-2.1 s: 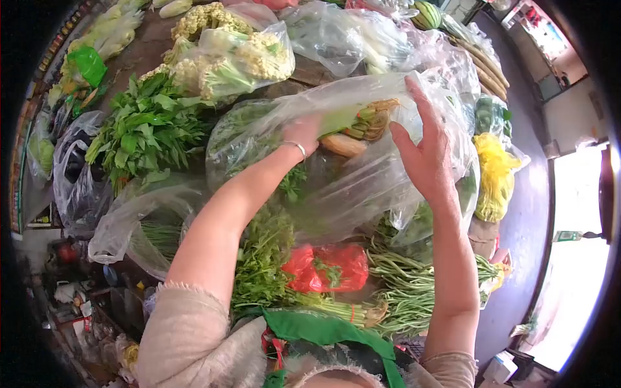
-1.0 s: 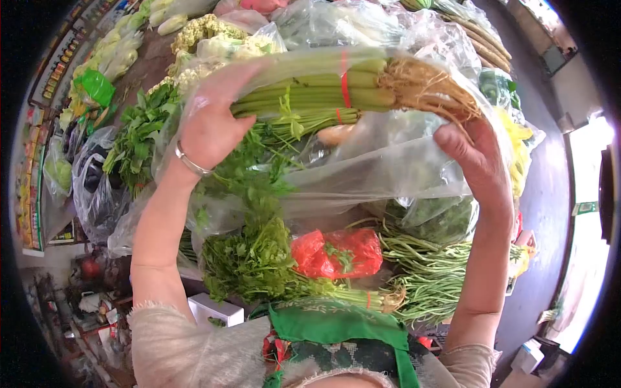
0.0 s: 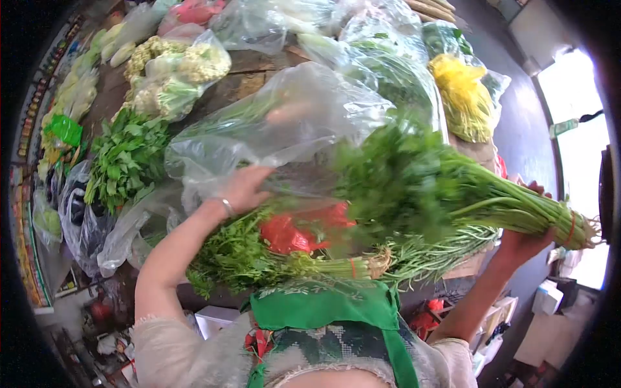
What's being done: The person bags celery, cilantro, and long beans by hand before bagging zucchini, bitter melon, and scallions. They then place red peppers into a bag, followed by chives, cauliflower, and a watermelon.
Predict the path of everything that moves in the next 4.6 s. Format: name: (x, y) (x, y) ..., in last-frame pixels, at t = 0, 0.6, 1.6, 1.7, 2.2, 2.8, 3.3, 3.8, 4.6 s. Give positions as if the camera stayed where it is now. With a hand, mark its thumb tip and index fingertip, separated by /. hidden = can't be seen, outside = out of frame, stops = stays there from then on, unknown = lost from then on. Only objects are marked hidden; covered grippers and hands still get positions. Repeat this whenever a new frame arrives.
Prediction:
leafy celery bunch with red band: (461, 189) (345, 233) (355, 231) stops
long celery bunch with red band: (238, 118) (238, 118) (264, 128) (276, 132) (258, 156) (259, 190) (158, 174) (207, 189) (421, 208)
large clear plastic bag: (277, 131) (260, 115) (257, 123) (259, 130) (250, 154) (274, 173) (286, 150) (312, 191) (290, 159)
left hand: (268, 197)/(274, 167) (245, 105)/(233, 81) (265, 130)/(268, 107) (280, 145)/(284, 112) (279, 184)/(297, 151) (273, 217)/(300, 185) (87, 189)/(91, 127) (238, 210)/(255, 58) (230, 164)/(248, 149)
right hand: (554, 232)/(547, 194) (381, 240)/(376, 236) (347, 227)/(361, 197) (322, 206)/(346, 160) (319, 168)/(322, 143) (378, 134)/(373, 129) (392, 141)/(385, 138) (272, 220)/(289, 131) (492, 214)/(478, 195)

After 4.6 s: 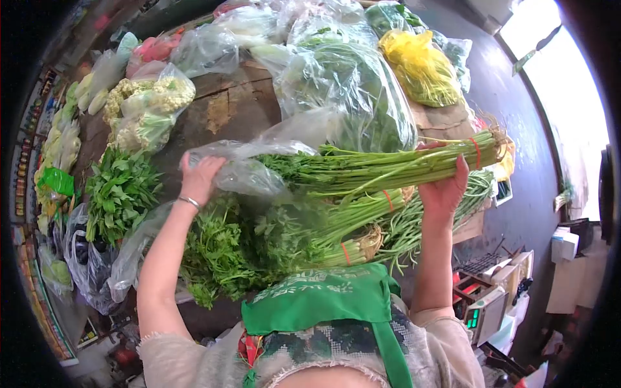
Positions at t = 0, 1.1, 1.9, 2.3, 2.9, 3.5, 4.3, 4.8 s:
leafy celery bunch with red band: (340, 218) (340, 218) (340, 218) (340, 218) (340, 218) (340, 218) (340, 218) (338, 238)
long celery bunch with red band: (383, 168) (421, 244) (480, 292) (453, 296) hidden hidden hidden hidden
pale celery bunch with red band: (286, 260) (286, 260) (286, 260) (286, 260) (286, 260) (286, 260) (298, 275) (302, 295)
large clear plastic bag: (262, 160) (201, 147) stops
left hand: (209, 176)/(222, 159) (293, 237)/(310, 213) (327, 273)/(345, 232) (326, 272)/(343, 231) unknown
right hand: (461, 156)/(442, 142) (500, 256)/(497, 237) (511, 318)/(510, 307) (475, 308)/(470, 301) (424, 275)/(414, 273) (428, 279)/(425, 277) (381, 218)/(374, 199) (397, 245)/(390, 213)

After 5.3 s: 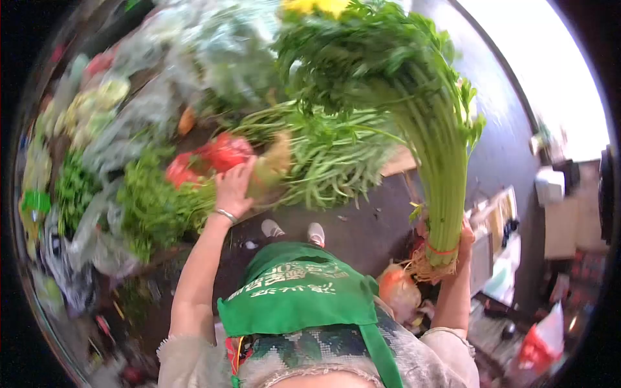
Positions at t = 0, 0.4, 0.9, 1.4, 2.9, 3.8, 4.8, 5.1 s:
leafy celery bunch with red band: (427, 126) (446, 223) (412, 219) (406, 224) (394, 238) (419, 191) (304, 187) (283, 198)
pale celery bunch with red band: (218, 194) (231, 200) stops
left hand: (248, 196)/(253, 158) (345, 219)/(362, 196) (420, 248)/(419, 224) (409, 258)/(405, 245) (362, 242)/(385, 237) (390, 243)/(390, 202) (307, 197)/(318, 180) (304, 219)/(304, 200)
right hand: (455, 226)/(434, 196) (449, 244)/(433, 240) (414, 236)/(400, 226) (411, 224)/(416, 208) (394, 242)/(387, 235) (408, 232)/(411, 212) (340, 251)/(341, 213) (311, 249)/(308, 219)

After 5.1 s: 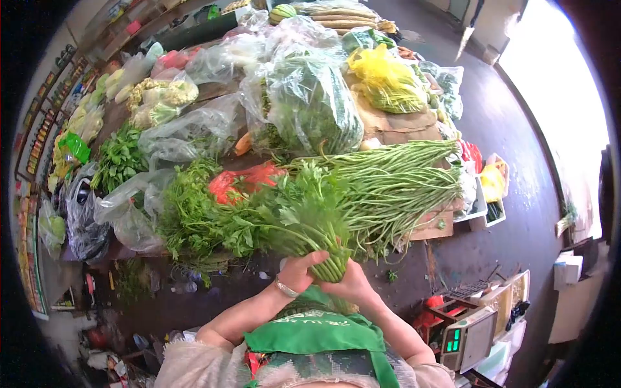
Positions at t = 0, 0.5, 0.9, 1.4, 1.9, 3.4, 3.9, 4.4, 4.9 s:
leafy celery bunch with red band: (310, 233) (270, 230) (297, 185) (402, 61) (389, 124) (388, 112) stops
clear bag of cilantro: (306, 107) (306, 107) (306, 107) (306, 107) (306, 107) (295, 106) (340, 126) (334, 133) (325, 131)
left hand: (323, 254)/(327, 239) (287, 262)/(296, 238) (264, 236)/(270, 220) (275, 227)/(259, 191) (275, 227)/(258, 198) (276, 221)/(261, 196) stops
right hand: (321, 283)/(327, 257) (294, 278)/(284, 252) (314, 220)/(315, 188) (418, 85)/(423, 77) (380, 137)/(381, 116) (329, 66)/(324, 70) (395, 52)/(384, 51) (372, 97)/(386, 79) (344, 154)/(335, 139)

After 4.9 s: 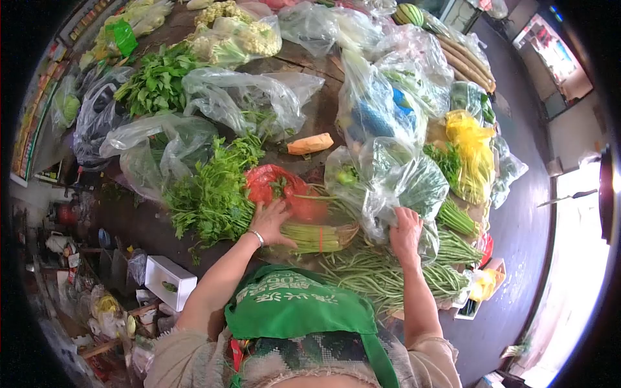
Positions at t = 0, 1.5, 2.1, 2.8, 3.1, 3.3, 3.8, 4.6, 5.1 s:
large clear plastic bag: (252, 100) (247, 105) (303, 190) (281, 179) (294, 206) (297, 195) (293, 188) stops
clear bag of cilantro: (390, 186) (397, 199) stops
pale green zucchini: (355, 68) (355, 68) (355, 68) (355, 68) (355, 68) (355, 68) (355, 68) (355, 68) (349, 80)
left hand: (294, 247)/(289, 210) (249, 200)/(255, 157) (270, 218)/(295, 216) (278, 174)/(302, 165) (263, 210)/(281, 218) (272, 199)/(292, 203) (344, 116)/(372, 102) (321, 123)/(328, 114) (338, 92)/(345, 72)
right hand: (394, 227)/(395, 208) (266, 168)/(262, 147) (316, 270)/(313, 264) (301, 221)/(302, 220) (364, 136)/(365, 129) (380, 110)/(394, 104) (353, 142)/(353, 134) (398, 147)/(408, 139) (396, 147)/(410, 136)

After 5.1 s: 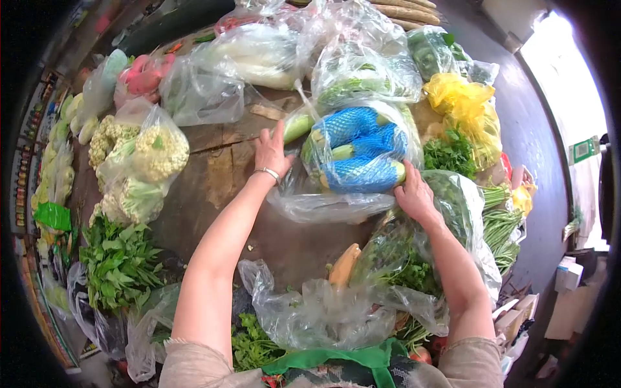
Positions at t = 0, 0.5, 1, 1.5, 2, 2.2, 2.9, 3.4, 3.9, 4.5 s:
pale green zucchini: (294, 128) (304, 112) (356, 146) (342, 108) (357, 100) (356, 98) (365, 116) (379, 137) (372, 126) (361, 124)
clear bag of blue-netted zucchini: (357, 155) (360, 153) (363, 162) (363, 156) (365, 154) (365, 155) (366, 174) (374, 197) (375, 190) (375, 190)
left hand: (290, 154)/(282, 122) (266, 116)/(274, 122) (314, 135)/(318, 150) (305, 101)/(309, 111) (342, 110)/(320, 83) (346, 112)/(326, 83) (353, 130)/(343, 109) (366, 151)/(357, 128) (354, 133)/(353, 116) (347, 134)/(338, 98)
right hand: (401, 185)/(408, 159) (401, 186)/(408, 158) (400, 187)/(408, 160) (401, 185)/(408, 158) (402, 187)/(407, 159) (429, 158)/(423, 143) (410, 152)/(419, 139) (423, 178)/(432, 160) (404, 122)/(413, 99) (389, 105)/(387, 111)

